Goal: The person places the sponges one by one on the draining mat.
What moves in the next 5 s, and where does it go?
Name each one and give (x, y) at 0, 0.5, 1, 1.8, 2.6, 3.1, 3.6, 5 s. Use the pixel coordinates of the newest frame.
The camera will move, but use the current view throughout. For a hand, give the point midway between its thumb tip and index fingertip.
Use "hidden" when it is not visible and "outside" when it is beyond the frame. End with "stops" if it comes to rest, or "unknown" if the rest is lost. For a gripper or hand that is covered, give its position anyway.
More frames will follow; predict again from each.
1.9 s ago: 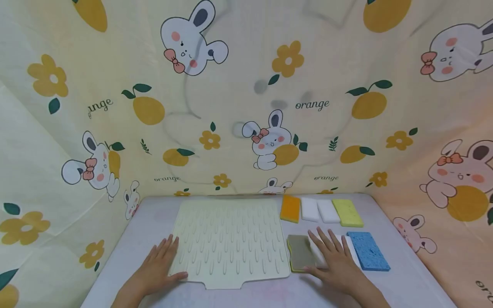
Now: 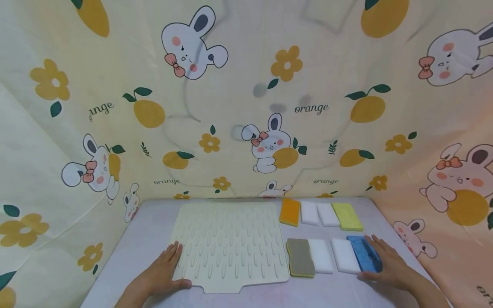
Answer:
blue sponge: (367, 254) (367, 254) (366, 253) (367, 254) (370, 248) (365, 239) (346, 236) (289, 228)
right hand: (366, 253) (369, 254) (368, 254) (372, 259) (377, 254) (373, 243) (353, 239) (298, 231)

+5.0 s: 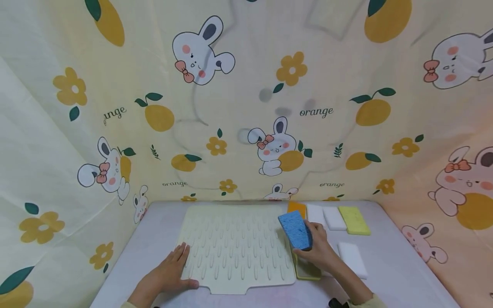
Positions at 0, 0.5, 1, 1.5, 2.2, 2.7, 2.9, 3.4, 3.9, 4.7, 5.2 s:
blue sponge: (295, 230) (278, 228) (264, 226) (252, 224) (237, 220) (227, 218) (222, 218) (215, 216) (210, 216) stops
right hand: (303, 234) (286, 232) (272, 230) (259, 228) (243, 224) (232, 222) (228, 221) (221, 220) (216, 219) (213, 218) (212, 219)

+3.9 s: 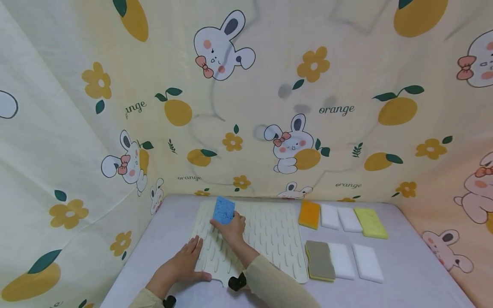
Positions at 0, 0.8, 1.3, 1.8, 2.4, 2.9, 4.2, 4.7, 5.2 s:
right hand: (229, 215) (226, 214) (225, 215) (225, 216) (225, 217) (231, 216) (267, 229) (293, 233) (322, 239)

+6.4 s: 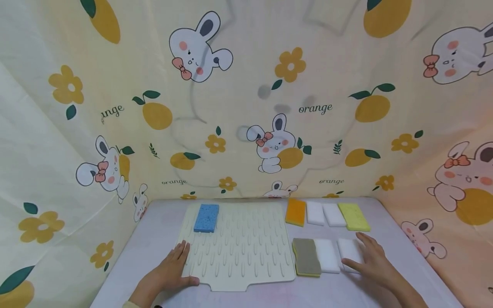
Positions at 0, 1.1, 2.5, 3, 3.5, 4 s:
white sponge: (350, 255) (350, 254) (351, 253) (349, 248) (334, 238) (314, 231)
right hand: (353, 246) (355, 254) (355, 253) (353, 246) (337, 239) (318, 231)

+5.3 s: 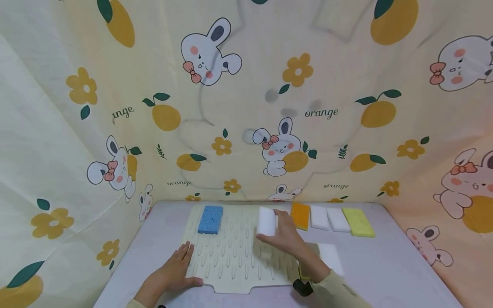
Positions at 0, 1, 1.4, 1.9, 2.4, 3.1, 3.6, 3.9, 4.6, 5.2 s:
white sponge: (267, 222) (243, 218) (237, 216) (234, 217) stops
right hand: (269, 223) (246, 220) (240, 217) (238, 218) (237, 218) (237, 217) (236, 218) (237, 218) (239, 217) (243, 218)

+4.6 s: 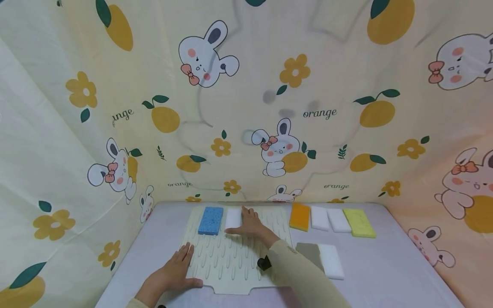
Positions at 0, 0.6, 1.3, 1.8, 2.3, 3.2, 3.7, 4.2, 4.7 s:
right hand: (239, 218) (243, 219) (251, 216) (267, 219) (289, 220) (325, 226) (347, 227) (365, 228) (369, 229)

